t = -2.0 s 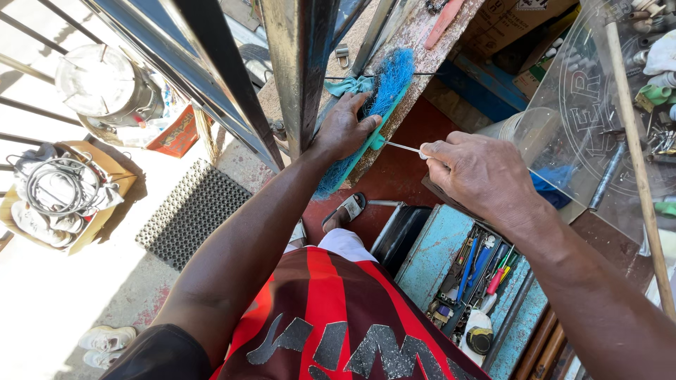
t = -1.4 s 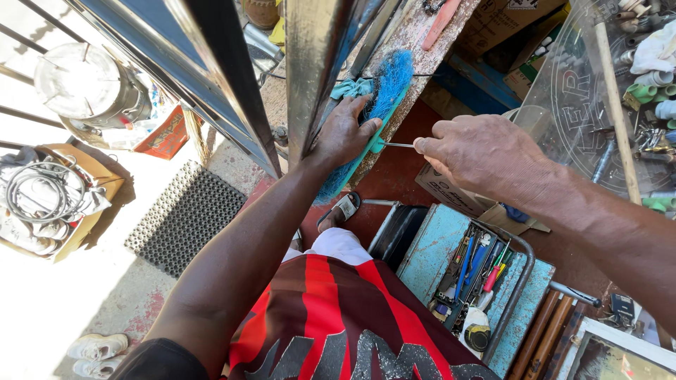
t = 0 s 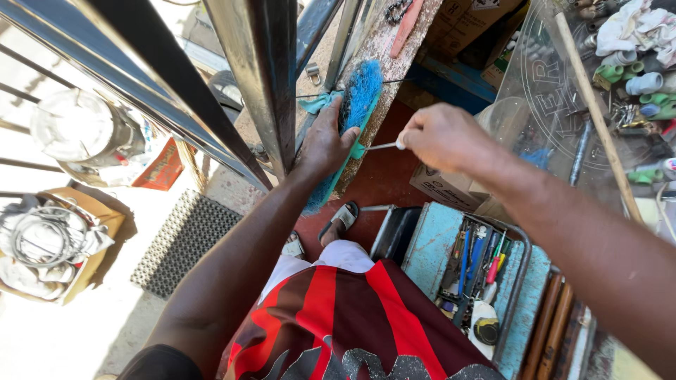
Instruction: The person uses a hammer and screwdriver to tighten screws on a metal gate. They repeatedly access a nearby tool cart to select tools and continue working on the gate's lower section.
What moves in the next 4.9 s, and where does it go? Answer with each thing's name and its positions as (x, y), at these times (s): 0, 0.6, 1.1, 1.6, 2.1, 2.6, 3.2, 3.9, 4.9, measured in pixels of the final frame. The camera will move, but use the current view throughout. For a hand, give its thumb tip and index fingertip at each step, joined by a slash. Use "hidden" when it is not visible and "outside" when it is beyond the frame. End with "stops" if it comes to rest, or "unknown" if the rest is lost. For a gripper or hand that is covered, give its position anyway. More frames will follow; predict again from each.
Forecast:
green broom head with blue bristles: (352, 127) (381, 142) (398, 157) stops
slim silver metal tool: (389, 146) (494, 247) (505, 316) (515, 322) (559, 315) (590, 311) (592, 303) stops
left hand: (357, 130)/(334, 95) (356, 150)/(359, 134) (350, 173)/(350, 160) (415, 235)/(424, 223) (440, 269)/(445, 263) (433, 274)/(439, 271) (433, 278)/(437, 276) stops
right hand: (405, 137)/(404, 140) (442, 266)/(448, 259) (435, 313)/(442, 316) (429, 316)/(438, 322) (441, 318)/(438, 318) (448, 296)/(448, 290) (423, 305)/(424, 303) (417, 298)/(426, 289) (404, 295)/(407, 290)

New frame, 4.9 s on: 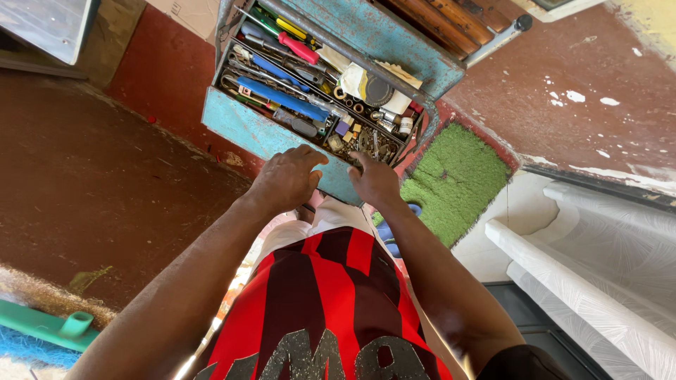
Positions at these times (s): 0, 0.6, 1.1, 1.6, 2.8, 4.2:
long blue tool with an orange stripe: (282, 98) (282, 98) (282, 98) (282, 98) (282, 98) (304, 101)
right hand: (351, 171)/(354, 153) (350, 165)/(358, 145) (347, 165)/(361, 142) (357, 160)/(360, 155) (350, 139)/(355, 113) (340, 119)/(340, 110)

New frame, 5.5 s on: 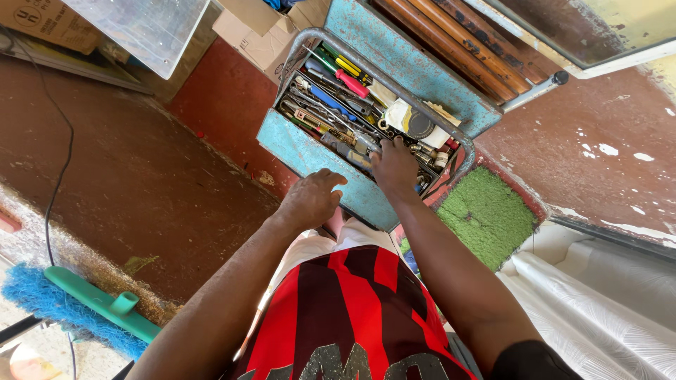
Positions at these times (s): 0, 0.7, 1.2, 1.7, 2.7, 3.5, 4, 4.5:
long blue tool with an orange stripe: (370, 147) (368, 174) (382, 179) (382, 179) (382, 179) (382, 179) (376, 178) (375, 179)
round tin in white and yellow wrapping: (414, 122) (414, 122) (414, 122) (400, 116) (356, 70) (361, 84) stops
grey tubular metal toolbox handle: (395, 87) (395, 87) (370, 89) (347, 133) (347, 133) (372, 93) (395, 95) (395, 95)
right hand: (376, 154)/(384, 147) (397, 171)/(405, 161) (422, 142)/(432, 131) (397, 143)/(418, 100) (363, 100)/(380, 54) (412, 120)/(420, 108) (366, 185)/(376, 166) (375, 181)/(375, 171)

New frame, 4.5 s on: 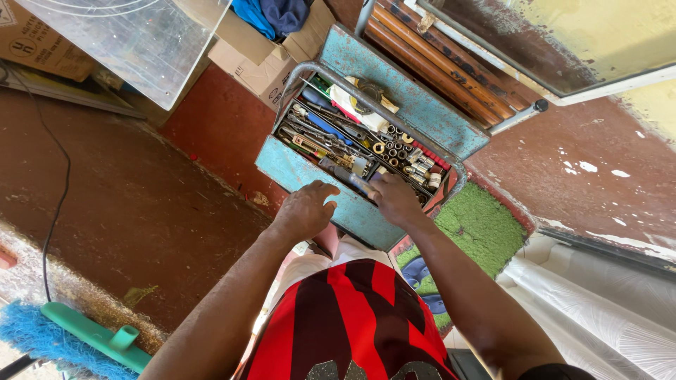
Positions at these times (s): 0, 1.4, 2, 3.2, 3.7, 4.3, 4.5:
long blue tool with an orange stripe: (372, 191) (414, 160) stops
grey-handled hand tool: (335, 169) (335, 169) (357, 156) (361, 171) (349, 172) stops
left hand: (334, 204)/(335, 191) (337, 202)/(339, 188) (337, 203)/(339, 191) (337, 187)/(337, 177) (329, 183)/(325, 170) (335, 189)/(334, 178) (334, 189)/(335, 177)
right hand: (371, 194)/(371, 185) (349, 179)/(355, 169) (369, 166)/(370, 162) (380, 168)/(382, 178) (362, 174)/(362, 172) (363, 164)/(364, 163) (367, 161)/(369, 159)

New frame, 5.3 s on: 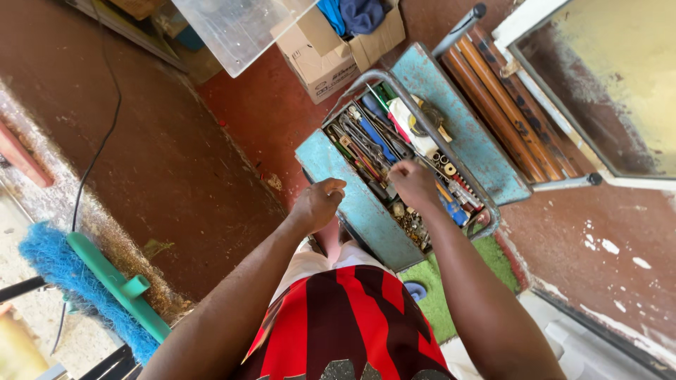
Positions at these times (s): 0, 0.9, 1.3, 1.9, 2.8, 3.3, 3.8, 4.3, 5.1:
green broom head with blue bristles: (100, 293) (100, 293) (100, 293) (100, 293) (101, 272) (101, 269) (99, 266) (88, 263) (88, 259)
long steel drill bit: (399, 172) (220, 196) (127, 247) (113, 259) (92, 273) (113, 261) (149, 220) (116, 264) (107, 269)
left hand: (338, 195)/(341, 185) (218, 234)/(227, 223) (111, 275)/(92, 252) (172, 277)/(150, 255) (132, 262)/(101, 250) (145, 258)/(103, 249) (145, 256)/(102, 248) (142, 247)/(127, 241) (152, 248)/(118, 240)
right hand: (391, 176)/(392, 175) (217, 196)/(214, 173) (124, 233)/(119, 217) (111, 248)/(108, 239) (93, 273)/(88, 262) (119, 255)/(120, 243) (135, 210)/(153, 211) (110, 262)/(110, 242) (104, 258)/(113, 244)

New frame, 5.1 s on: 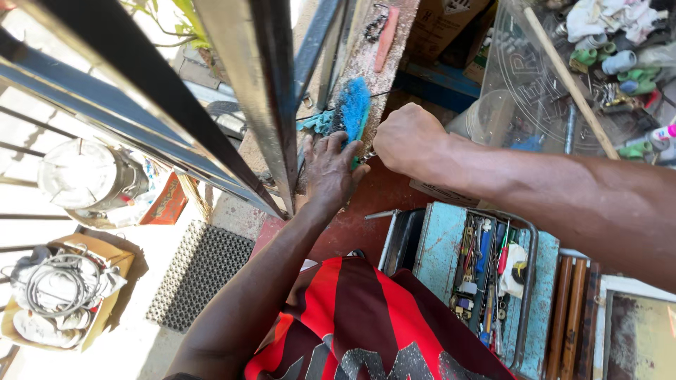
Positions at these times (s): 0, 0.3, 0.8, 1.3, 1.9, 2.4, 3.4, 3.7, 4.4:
long steel drill bit: (370, 155) (377, 154) (372, 155) (380, 151) (370, 152) (373, 153) (387, 143) (383, 159) (366, 159)
right hand: (390, 153)/(399, 152) (399, 152)/(404, 151) (390, 153)/(397, 150) (392, 153)/(403, 149) (387, 149)/(394, 148) (392, 146)/(401, 147) (376, 160)/(381, 158) (382, 156)/(385, 160) (374, 162)/(376, 160)

